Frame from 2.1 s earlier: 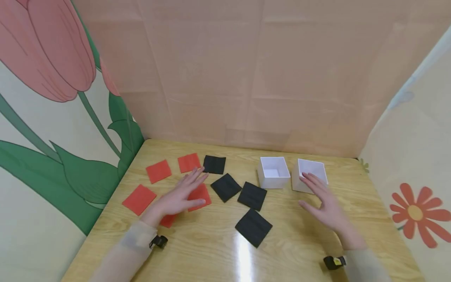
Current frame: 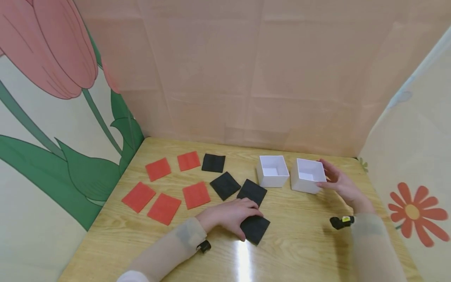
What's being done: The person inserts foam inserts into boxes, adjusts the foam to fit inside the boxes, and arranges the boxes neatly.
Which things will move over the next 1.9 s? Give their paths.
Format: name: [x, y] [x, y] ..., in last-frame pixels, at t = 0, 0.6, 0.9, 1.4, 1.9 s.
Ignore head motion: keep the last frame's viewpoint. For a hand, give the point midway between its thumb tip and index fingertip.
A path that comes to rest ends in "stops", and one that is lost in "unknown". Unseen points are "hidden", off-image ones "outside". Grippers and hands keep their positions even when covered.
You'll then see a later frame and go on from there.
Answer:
black foam square: [254, 227] [257, 223] [262, 209] [273, 194] [294, 177]
left hand: [263, 228] [267, 222] [272, 209] [283, 194] [303, 177]

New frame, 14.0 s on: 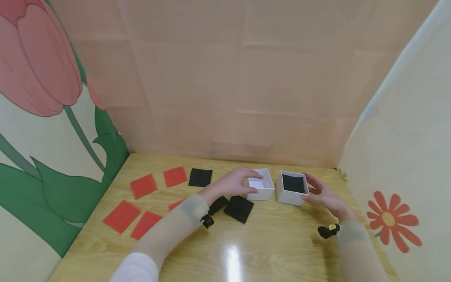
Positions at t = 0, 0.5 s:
left hand: [268, 185] [247, 202]

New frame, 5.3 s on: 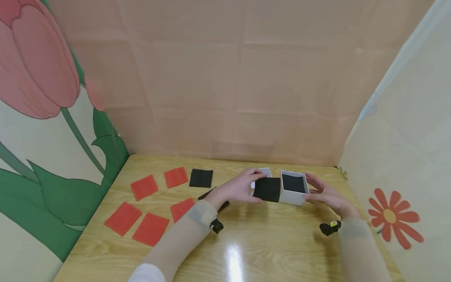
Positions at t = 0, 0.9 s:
black foam square: [267, 189] [287, 187]
left hand: [273, 188] [292, 186]

